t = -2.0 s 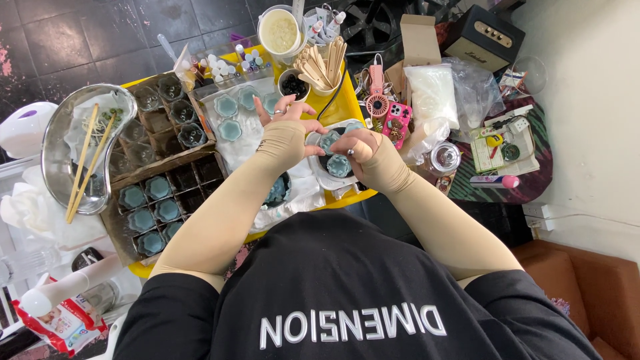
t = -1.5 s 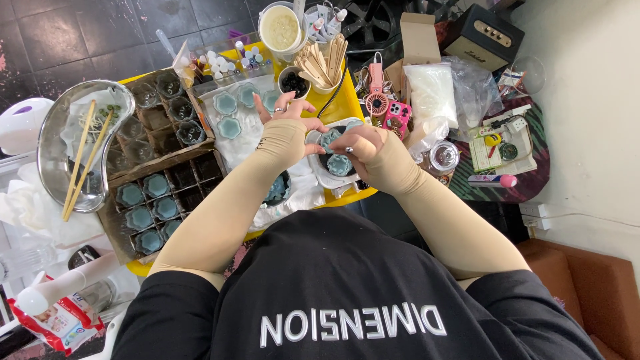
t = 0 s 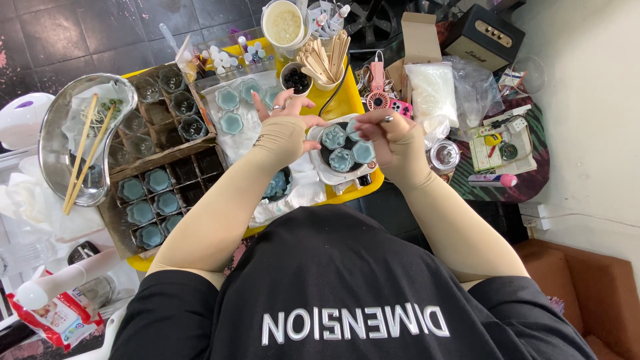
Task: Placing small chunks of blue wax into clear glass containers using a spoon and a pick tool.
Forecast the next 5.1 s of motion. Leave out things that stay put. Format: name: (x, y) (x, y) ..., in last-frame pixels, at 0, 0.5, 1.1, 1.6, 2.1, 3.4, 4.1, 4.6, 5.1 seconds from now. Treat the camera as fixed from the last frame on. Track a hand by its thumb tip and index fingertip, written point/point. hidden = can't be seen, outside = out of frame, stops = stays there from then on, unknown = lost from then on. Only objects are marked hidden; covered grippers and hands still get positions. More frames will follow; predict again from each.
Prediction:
long thin metal spoon: (366, 126) (397, 119) (441, 143) (400, 164) (389, 174) (400, 159) (398, 172) (394, 170) (383, 168)
left hand: (319, 150)/(325, 130) (304, 157)/(309, 134) (312, 175)/(310, 154) (364, 186)/(351, 164) (368, 181)/(354, 164) (365, 182)/(355, 167) (371, 174)/(352, 167) stops
right hand: (363, 127)/(361, 126) (419, 106)/(416, 104) (474, 130)/(473, 130) (395, 161)/(397, 160) (384, 174)/(387, 174) (398, 156)/(398, 159) (393, 172)/(392, 170) (391, 169)/(391, 166) (379, 171)/(378, 166)

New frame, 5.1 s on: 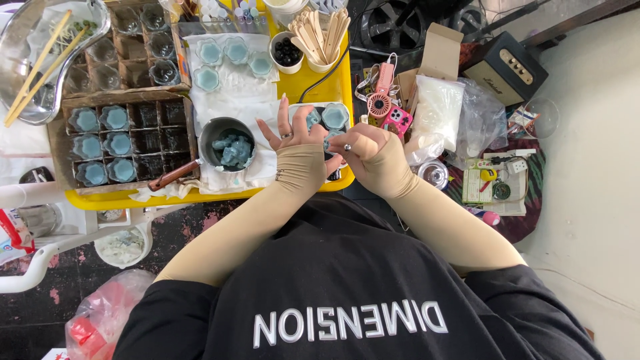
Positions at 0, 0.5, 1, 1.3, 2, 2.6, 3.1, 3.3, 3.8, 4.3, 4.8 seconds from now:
long thin metal spoon: (341, 146) (342, 139) (359, 132) (369, 130) (352, 114) (356, 115) (359, 110) (358, 109) (368, 113) (393, 99) (291, 143)
left hand: (339, 158)/(320, 145) (342, 157)/(320, 143) (343, 160)/(322, 135) (343, 162)/(320, 116) (344, 167)/(322, 120) (343, 168)/(325, 120) (342, 169)/(323, 121) (343, 169)/(323, 121) (333, 164)/(310, 115) (250, 151)/(222, 122) (192, 165)/(176, 148)
right hand: (338, 150)/(336, 142) (337, 140)/(337, 136) (350, 127)/(353, 126) (368, 126)/(366, 123) (347, 109)/(347, 110) (353, 112)/(349, 114) (361, 108)/(355, 108) (363, 101)/(355, 104) (372, 109)/(366, 111) (410, 88)/(408, 84) (328, 139)/(319, 137)

